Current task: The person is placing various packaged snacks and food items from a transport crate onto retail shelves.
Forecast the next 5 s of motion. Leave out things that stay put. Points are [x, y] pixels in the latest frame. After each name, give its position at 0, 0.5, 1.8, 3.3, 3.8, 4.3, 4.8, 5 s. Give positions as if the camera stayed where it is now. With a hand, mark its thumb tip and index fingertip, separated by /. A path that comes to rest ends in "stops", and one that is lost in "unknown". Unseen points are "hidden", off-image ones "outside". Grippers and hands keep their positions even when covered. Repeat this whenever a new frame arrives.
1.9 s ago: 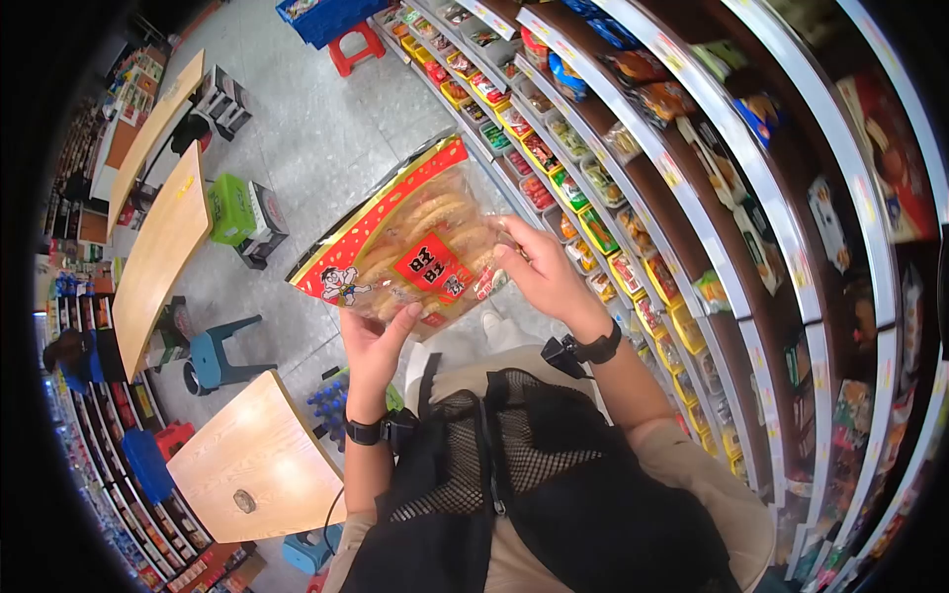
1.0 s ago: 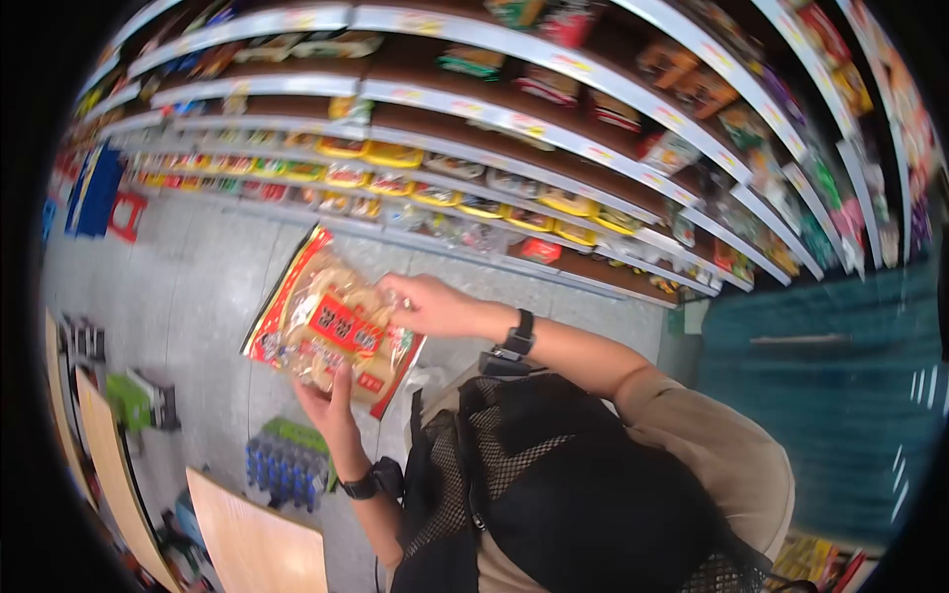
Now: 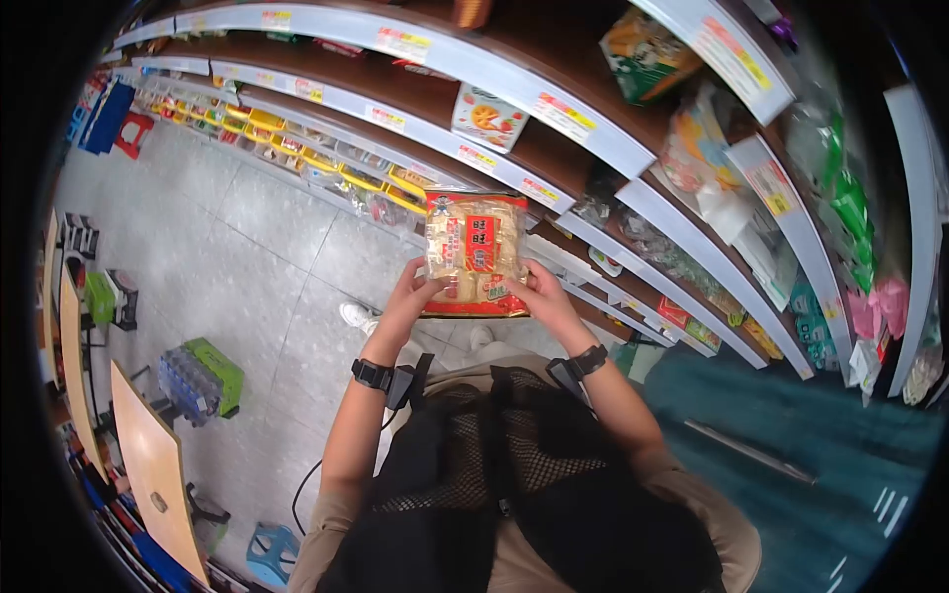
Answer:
red and gold rice cracker bag: [474, 252] [433, 280] [434, 155] [462, 160] hidden hidden hidden hidden
left hand: [447, 282]/[438, 260] [393, 315]/[395, 293] [313, 404]/[313, 401] [208, 279]/[213, 280] [147, 286]/[150, 287] [154, 276]/[158, 277] [92, 199]/[96, 199] [105, 241]/[107, 244]
right hand: [510, 285]/[508, 268] [463, 314]/[467, 301] [461, 161]/[470, 152] [369, 258]/[375, 264] [201, 121]/[203, 126] [194, 126]/[198, 128] [166, 130]/[168, 132] [162, 124]/[163, 127]

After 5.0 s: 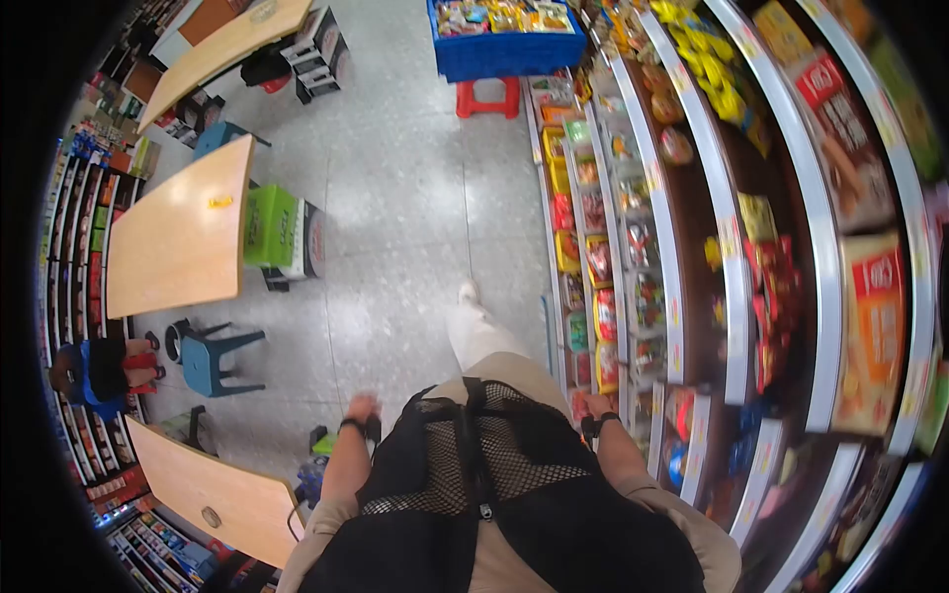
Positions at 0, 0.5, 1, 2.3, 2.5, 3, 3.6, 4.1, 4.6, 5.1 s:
small brown snack stick in clear wrapper: hidden hidden hidden [467, 16] [450, 48] [402, 147] [432, 363] [458, 537] outside outside
left hand: [378, 404]/[377, 404] [313, 279]/[316, 281] [337, 103]/[339, 108] [455, 13]/[455, 17] [439, 43]/[440, 46] [394, 147]/[398, 153] [423, 372]/[423, 367] [447, 538]/[448, 532] outside outside
right hand: [581, 395]/[578, 400] [486, 136]/[483, 142] [503, 137]/[503, 145] [481, 17]/[483, 18] [460, 52]/[461, 54] [413, 147]/[418, 150] [453, 368]/[457, 367] [475, 543]/[474, 538] outside outside

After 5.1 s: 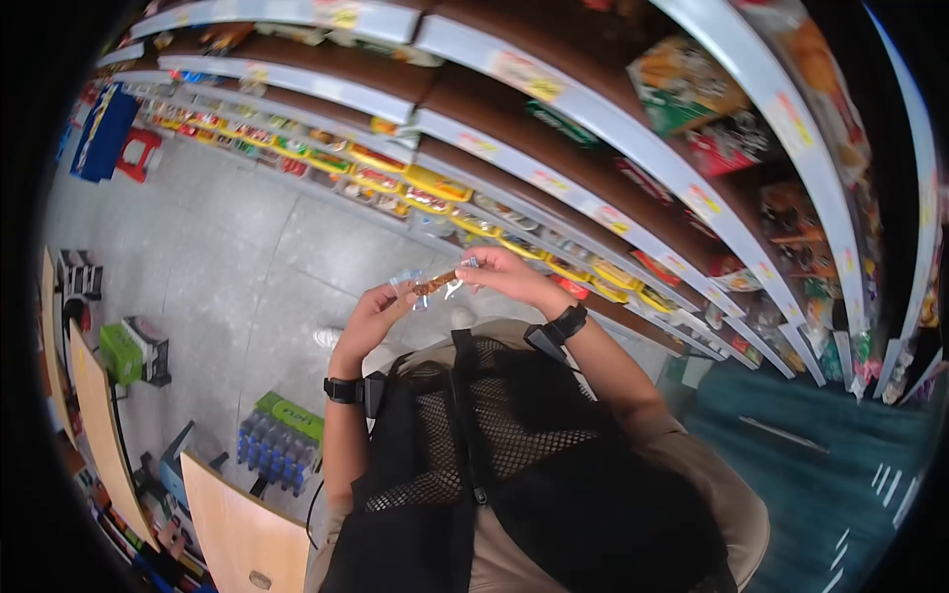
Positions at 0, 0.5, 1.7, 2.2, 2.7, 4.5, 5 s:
small brown snack stick in clear wrapper: [436, 283] [552, 310] [575, 262] hidden hidden hidden hidden
left hand: [413, 297]/[421, 296] [534, 316]/[533, 316] [563, 249]/[551, 240] [375, 331]/[376, 329] [319, 442]/[323, 439] [135, 329]/[139, 335] [67, 219]/[70, 217]
right hand: [458, 274]/[455, 276] [575, 314]/[566, 304] [588, 259]/[587, 261] [581, 299]/[577, 303] [429, 251]/[432, 256] [167, 151]/[169, 151] [92, 161]/[94, 162]

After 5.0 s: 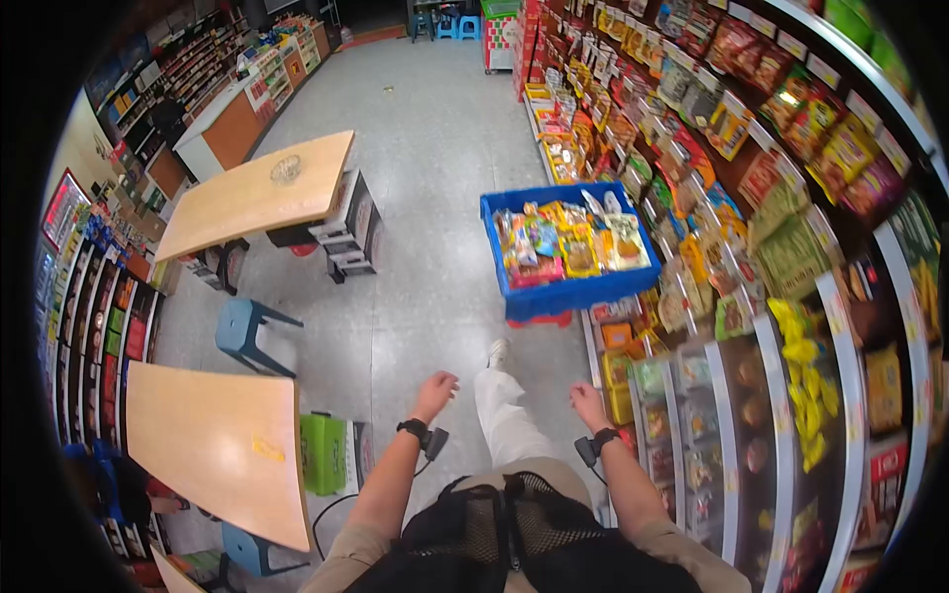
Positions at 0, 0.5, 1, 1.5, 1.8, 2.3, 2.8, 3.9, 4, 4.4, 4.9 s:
small brown snack stick in clear wrapper: hidden hidden hidden [508, 245] [488, 356] [564, 499] outside hidden hidden hidden hidden
left hand: [451, 378]/[456, 379] [490, 210]/[493, 205] [505, 208]/[508, 205] [500, 250]/[498, 249] [483, 353]/[480, 348] [558, 495]/[557, 489] outside unknown
right hand: [572, 390]/[570, 390] [511, 223]/[510, 214] [505, 212]/[507, 205] [514, 252]/[519, 244] [496, 367]/[508, 361] [573, 507]/[571, 502] outside unknown

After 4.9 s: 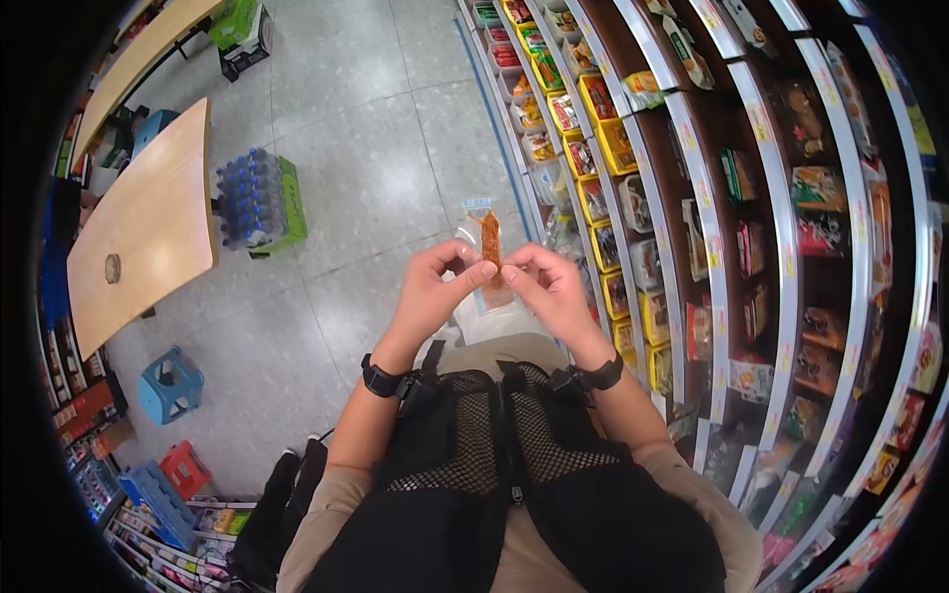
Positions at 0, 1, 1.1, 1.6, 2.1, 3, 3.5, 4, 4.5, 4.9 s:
small brown snack stick in clear wrapper: [489, 249] [676, 462] [680, 464] [690, 460] [656, 403] hidden hidden hidden hidden hidden
left hand: [493, 267]/[482, 273] [678, 462]/[674, 463] [681, 466]/[677, 466] [688, 466]/[685, 465] [660, 408]/[656, 412] [590, 255]/[583, 256] [436, 212]/[434, 218] [370, 135]/[371, 142] [370, 46]/[370, 55] outside
right hand: [508, 275]/[505, 273] [676, 482]/[674, 473] [682, 486]/[679, 479] [687, 479]/[683, 477] [660, 421]/[654, 420] [651, 286]/[648, 289] [651, 292]/[643, 294] [629, 240]/[622, 242] [545, 75]/[544, 79] outside

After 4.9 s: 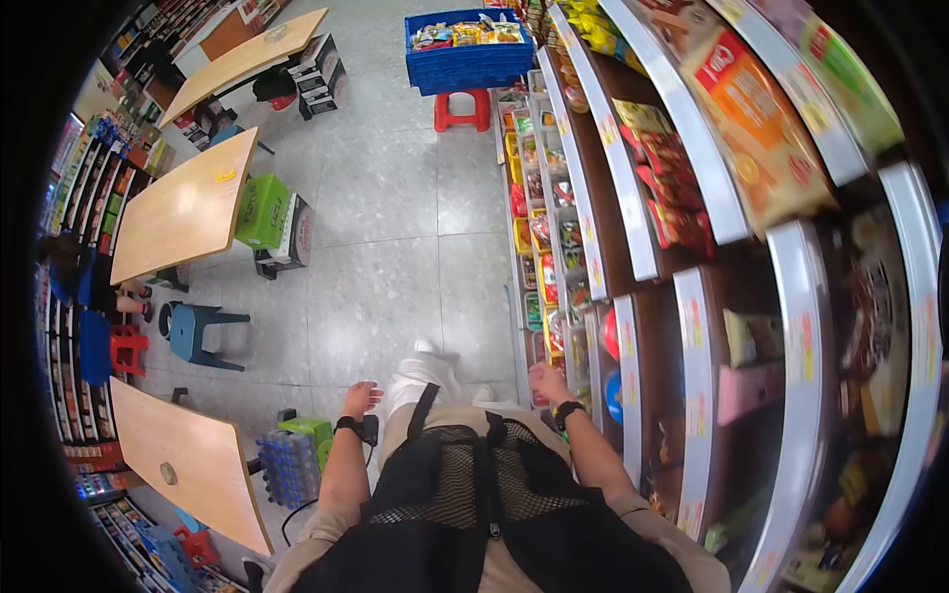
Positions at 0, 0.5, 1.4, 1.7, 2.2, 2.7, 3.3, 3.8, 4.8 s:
pink and yellow snack pouch: hidden [433, 47] [433, 47] [433, 47] [432, 26] outside outside outside outside
left hand: [371, 384]/[377, 384] [353, 270]/[360, 274] [416, 32]/[418, 38] [427, 34]/[429, 40] [414, 18]/[421, 20] outside outside outside outside
right hand: [533, 376]/[533, 370] [517, 260]/[519, 264] [448, 32]/[453, 33] [443, 39]/[444, 43] [437, 14]/[436, 15] outside outside outside outside

